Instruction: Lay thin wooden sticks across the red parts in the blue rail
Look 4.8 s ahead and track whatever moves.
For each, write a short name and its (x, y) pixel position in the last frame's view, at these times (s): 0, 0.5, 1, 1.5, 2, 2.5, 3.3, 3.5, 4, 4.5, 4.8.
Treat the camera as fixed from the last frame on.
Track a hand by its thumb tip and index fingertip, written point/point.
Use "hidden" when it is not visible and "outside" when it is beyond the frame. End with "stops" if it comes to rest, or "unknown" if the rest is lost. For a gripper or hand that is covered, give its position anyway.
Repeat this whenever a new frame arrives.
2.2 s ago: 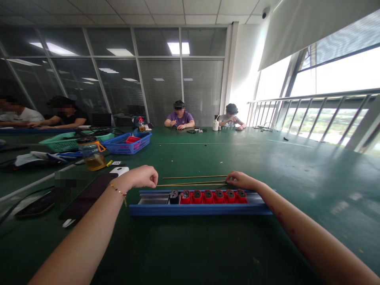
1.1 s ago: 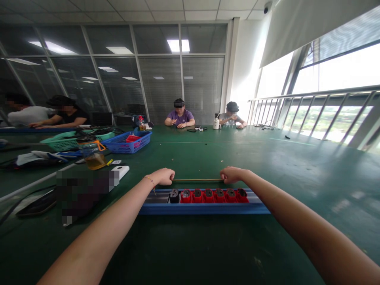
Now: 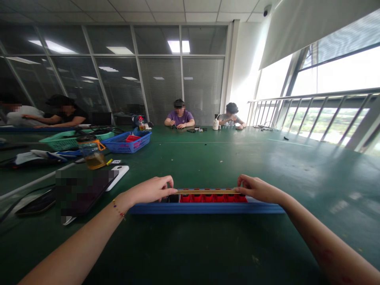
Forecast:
thin wooden stick: (205, 190) (205, 189) (200, 188) (188, 169) (196, 175) (198, 179) stops
thin wooden stick: (205, 192) (200, 192) (200, 192) (200, 192) (197, 192) (195, 192) (198, 186) (203, 178) (199, 183) (194, 181) (195, 180)
thin wooden stick: (205, 193) (195, 193) stops
left hand: (177, 191)/(173, 192) (176, 189)/(176, 189) (179, 186)/(177, 189) (156, 166)/(157, 165) (171, 174)/(172, 175) (175, 180)/(175, 181) (175, 180)/(175, 181) (176, 180)/(176, 181) (178, 177)/(176, 181) (179, 183)/(176, 181) (177, 181)/(176, 181)
right hand: (237, 190)/(239, 190) (235, 186)/(234, 185) (231, 196)/(228, 191) (234, 198)/(230, 192) (231, 200)/(228, 195) (228, 195)/(225, 192) (236, 180)/(236, 182) (239, 177)/(239, 178) (233, 182)/(231, 183) (219, 181)/(215, 185) (215, 181)/(212, 183)

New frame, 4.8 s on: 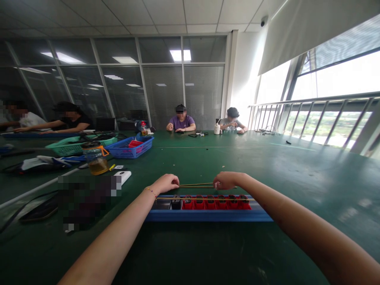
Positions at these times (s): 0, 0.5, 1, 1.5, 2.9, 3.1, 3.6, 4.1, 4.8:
thin wooden stick: (200, 184) (200, 184) (200, 184) (200, 184) (198, 185) (196, 175) (203, 181) (204, 192) (206, 196)
thin wooden stick: (197, 186) (197, 186) (197, 186) (197, 186) (198, 186) (196, 175) (204, 182) (205, 194) (206, 197)
thin wooden stick: (197, 199) (196, 199) (197, 185) (197, 187) (198, 187) (196, 176) (203, 184) (204, 194) (206, 198)
left hand: (180, 187)/(178, 187) (180, 186)/(179, 187) (179, 186)/(179, 186) (182, 183)/(178, 186) (167, 187)/(171, 187) (168, 178)/(170, 178) (176, 179)/(174, 184) (178, 190)/(176, 191) (181, 195)/(178, 196)
right hand: (218, 187)/(215, 189) (217, 199)/(217, 200) (224, 182)/(224, 186) (217, 187)/(217, 188) (229, 190)/(225, 188) (226, 179)/(223, 180) (233, 182)/(235, 188) (234, 191)/(239, 195) (235, 194)/(237, 195)

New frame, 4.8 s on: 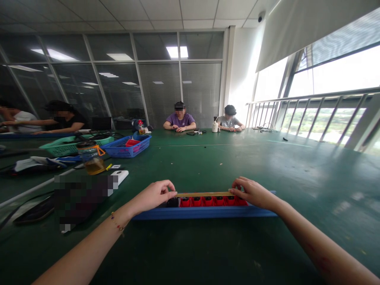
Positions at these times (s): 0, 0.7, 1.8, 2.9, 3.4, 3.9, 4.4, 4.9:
thin wooden stick: (203, 193) (204, 193) (203, 190) (190, 177) (196, 179) stops
thin wooden stick: (203, 194) (204, 194) (204, 194) (204, 194) (204, 193) (219, 177) (232, 178) (201, 181)
left hand: (177, 193)/(175, 194) (177, 192)/(176, 193) (176, 188)/(174, 190) (166, 175)/(166, 177) (173, 181)/(175, 183) (174, 180)/(175, 183) stops
right hand: (232, 191)/(233, 191) (233, 192)/(230, 194) (235, 195)/(234, 196) (243, 192)/(240, 192) (246, 194)/(246, 199) (264, 167)/(264, 175) (269, 172)/(268, 175) (231, 181)/(229, 181)

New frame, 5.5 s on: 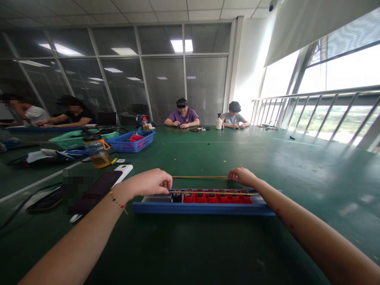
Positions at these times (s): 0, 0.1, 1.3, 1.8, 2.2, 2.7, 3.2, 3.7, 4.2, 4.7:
thin wooden stick: (201, 177) (201, 177) (201, 177) (201, 176) (202, 178) (204, 171) (208, 168) (210, 186) (209, 189) (210, 189)
thin wooden stick: (202, 178) (202, 178) (202, 178) (202, 178) (203, 179) (204, 171) (208, 168) (210, 187) (209, 191) (210, 190)
thin wooden stick: (207, 192) (207, 192) (200, 180) (200, 179) (202, 180) (204, 172) (208, 170) (210, 189) (209, 192) (209, 192)
left hand: (169, 192)/(169, 192) (169, 192)/(169, 193) (171, 181)/(171, 182) (173, 179)/(177, 175) (172, 180)/(177, 180) (176, 173)/(178, 174) (183, 167)/(179, 173) (182, 183)/(177, 189) (182, 186)/(178, 189) (183, 187)/(178, 189)
right hand: (232, 178)/(230, 179) (232, 178)/(230, 179) (236, 177)/(228, 175) (231, 179)/(226, 177) (230, 177)/(228, 179) (233, 174)/(230, 174) (238, 173)/(235, 172) (242, 185)/(245, 191) (239, 188)/(241, 190) (239, 187)/(240, 190)

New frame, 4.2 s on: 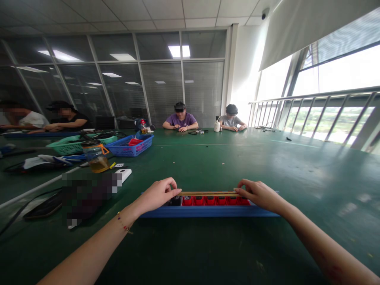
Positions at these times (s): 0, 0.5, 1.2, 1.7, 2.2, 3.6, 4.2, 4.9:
thin wooden stick: (208, 192) (208, 191) (208, 193) (207, 192) (204, 191) (202, 182) stops
thin wooden stick: (208, 193) (208, 193) (208, 194) (207, 193) (206, 194) (206, 194) (206, 194) (235, 184)
left hand: (181, 189)/(177, 192) (182, 190)/(177, 192) (181, 190)/(177, 199) (177, 188)/(176, 193) (171, 189)/(169, 196) (174, 182)/(173, 183) stops
right hand: (237, 190)/(239, 192) (237, 189)/(238, 191) (241, 193)/(234, 190) (239, 191)/(236, 192) (239, 192)/(236, 192) (256, 200)/(243, 196) (254, 195)/(242, 192) (278, 178)/(270, 177)

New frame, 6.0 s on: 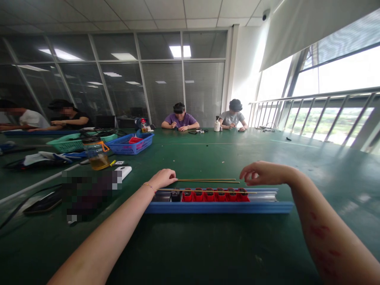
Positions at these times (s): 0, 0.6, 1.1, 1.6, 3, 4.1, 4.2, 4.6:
thin wooden stick: (204, 180) (204, 180) (204, 180) (204, 180) (204, 172) (206, 187) stops
thin wooden stick: (208, 182) (208, 182) (208, 182) (208, 182) (204, 172) (206, 188) stops
thin wooden stick: (203, 190) (201, 190) (223, 176) (204, 181) (204, 173) (206, 188) stops
left hand: (178, 179)/(175, 181) (177, 179)/(175, 180) (176, 178)/(175, 181) (180, 183)/(174, 181) (180, 174)/(180, 174) (178, 190)/(176, 189) (177, 192)/(176, 189) (176, 193)/(176, 190)
right hand: (249, 184)/(240, 182) (240, 188)/(238, 192) (262, 168)/(261, 170) (234, 179)/(233, 181) (231, 175)/(229, 175) (236, 188)/(238, 189) (236, 189)/(236, 188) (235, 191)/(235, 190)

